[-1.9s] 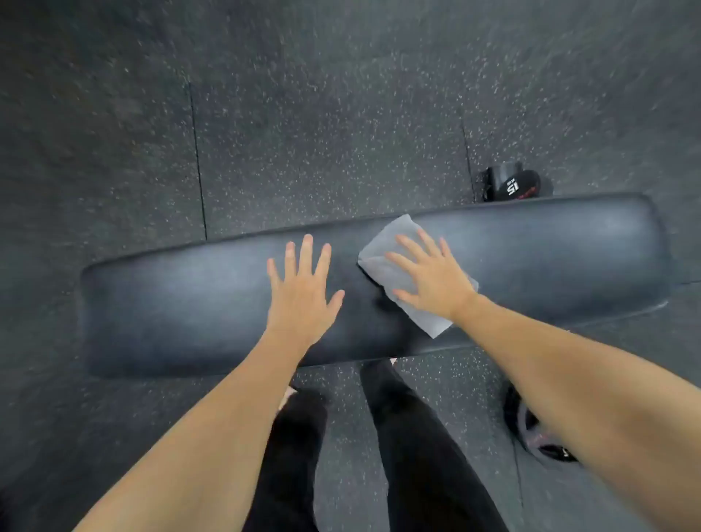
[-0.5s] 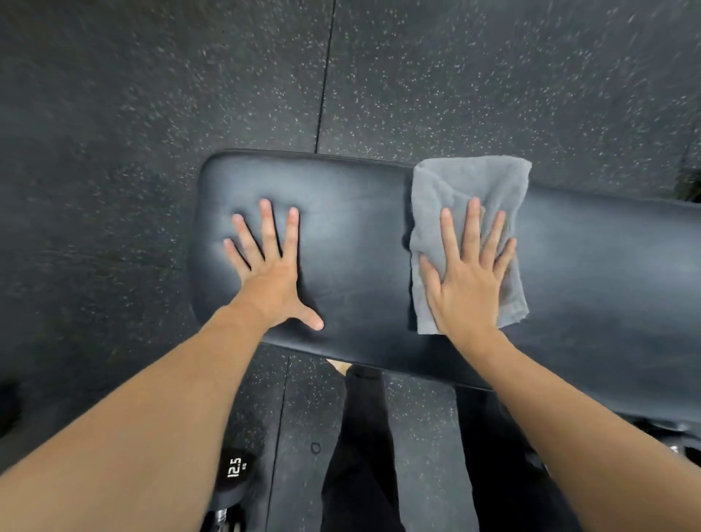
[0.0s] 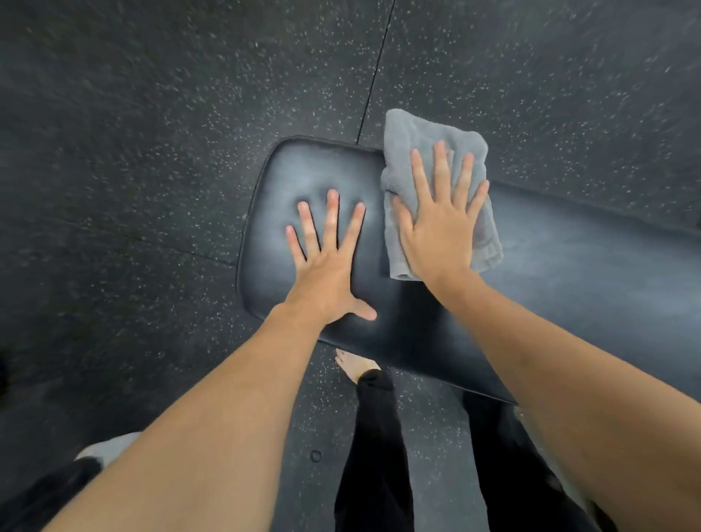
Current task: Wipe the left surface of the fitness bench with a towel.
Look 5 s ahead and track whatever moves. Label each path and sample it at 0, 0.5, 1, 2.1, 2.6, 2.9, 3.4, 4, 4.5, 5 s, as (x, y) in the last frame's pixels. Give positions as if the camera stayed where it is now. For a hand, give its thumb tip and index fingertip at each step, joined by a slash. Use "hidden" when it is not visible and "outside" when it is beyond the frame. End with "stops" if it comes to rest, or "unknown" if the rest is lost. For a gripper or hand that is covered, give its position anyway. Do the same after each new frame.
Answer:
gray towel: (439, 197) (271, 237) (503, 305) (687, 271) (662, 382) outside outside outside outside outside
left hand: (374, 313)/(355, 201) (209, 241)/(213, 214) (378, 320)/(380, 225) (568, 335)/(596, 242) (592, 338)/(632, 257) outside (699, 401)/outside (694, 403)/outside outside outside
right hand: (397, 196)/(418, 156) (242, 268)/(234, 229) (468, 326)/(479, 281) (652, 263)/(676, 229) (635, 397)/(651, 358) outside outside outside outside outside

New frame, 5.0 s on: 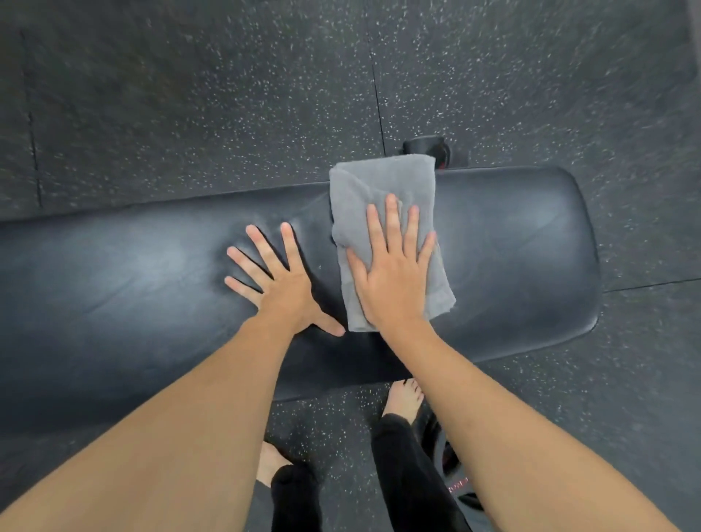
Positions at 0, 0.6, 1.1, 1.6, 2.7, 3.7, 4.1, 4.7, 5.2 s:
gray towel: (389, 241) (523, 198) (461, 308) (568, 245) (443, 201) (185, 217) (211, 246) (193, 258) (136, 221)
left hand: (352, 333)/(278, 227) (353, 334)/(279, 225) (361, 340)/(295, 226) (399, 301)/(334, 190) (399, 296)/(328, 184) (194, 319)/(111, 216) (191, 322)/(135, 216) outside outside
right hand: (353, 248)/(375, 208) (500, 180)/(512, 151) (438, 328)/(444, 285) (555, 241)/(576, 208) (420, 192)/(426, 167) (131, 193)/(155, 205) (187, 260)/(193, 220) (165, 268)/(182, 226) (94, 189)/(134, 213)

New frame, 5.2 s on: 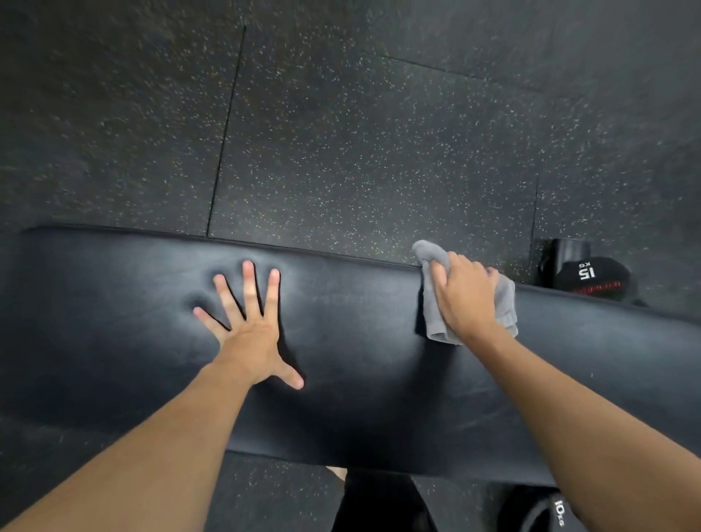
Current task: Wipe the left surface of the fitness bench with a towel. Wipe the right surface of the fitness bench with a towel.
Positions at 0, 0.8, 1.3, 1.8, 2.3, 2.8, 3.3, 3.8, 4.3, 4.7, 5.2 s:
gray towel: (466, 296) (312, 340) (279, 270) (86, 244) (20, 331) (52, 307) (41, 306) (24, 316) (45, 397) (226, 426) (381, 433)
left hand: (311, 390)/(265, 271) (220, 377)/(173, 270) (109, 384)/(50, 265) (112, 371)/(33, 272) outside (55, 249)/(26, 221) (67, 279)/(6, 254) (6, 281)/(31, 283) (6, 384)/outside (250, 414)/(202, 404) (298, 411)/(277, 364)
right hand: (441, 260)/(444, 281) (279, 361)/(288, 317) (246, 241)/(268, 257) (19, 227)/(54, 219) outside (116, 305)/(142, 264) (120, 311)/(135, 271) (122, 309)/(135, 268) (110, 320)/(127, 274) (246, 374)/(237, 344) (353, 464)/(363, 383)

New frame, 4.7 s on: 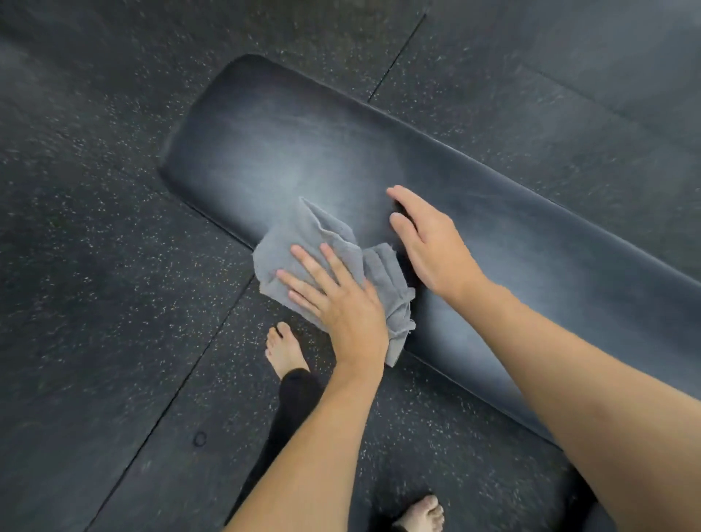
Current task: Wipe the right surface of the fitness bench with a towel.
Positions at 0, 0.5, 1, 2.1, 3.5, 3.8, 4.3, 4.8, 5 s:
gray towel: (334, 280) (490, 343) (450, 326) (596, 413) outside outside outside outside outside
left hand: (361, 277)/(322, 250) (411, 289)/(405, 241) (439, 287)/(408, 242) (533, 393)/(571, 352) outside outside outside stops
right hand: (396, 216)/(391, 194) (455, 356)/(486, 289) (389, 357)/(432, 294) (561, 440)/(589, 393) outside outside outside outside outside

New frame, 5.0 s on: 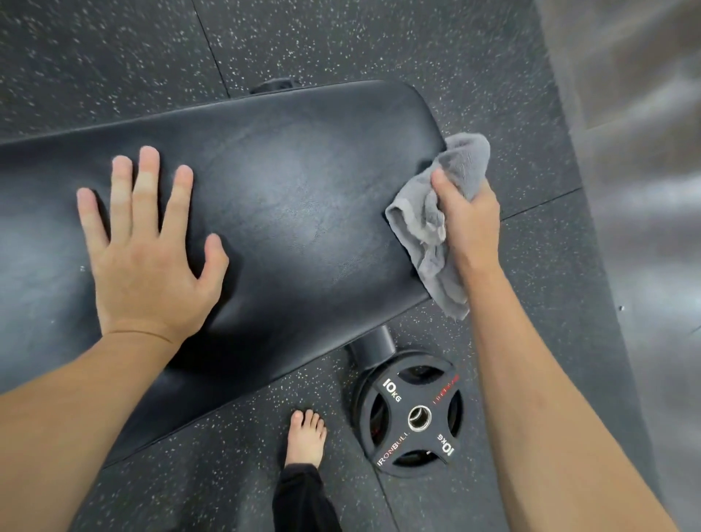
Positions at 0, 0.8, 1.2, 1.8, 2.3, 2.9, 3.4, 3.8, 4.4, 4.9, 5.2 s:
gray towel: (440, 217) (332, 121) (300, 238) (300, 242) (325, 217) (110, 313) (36, 330) outside outside outside outside
left hand: (206, 233)/(176, 168) (204, 232)/(171, 168) (180, 228)/(169, 181) (78, 301)/(59, 251) (77, 300)/(58, 249) outside outside outside outside outside outside
right hand: (436, 169)/(435, 175) (286, 116)/(310, 55) (302, 244)/(292, 195) (304, 191)/(318, 202) (263, 216)/(299, 161) (20, 326)/(21, 264) outside outside outside outside outside

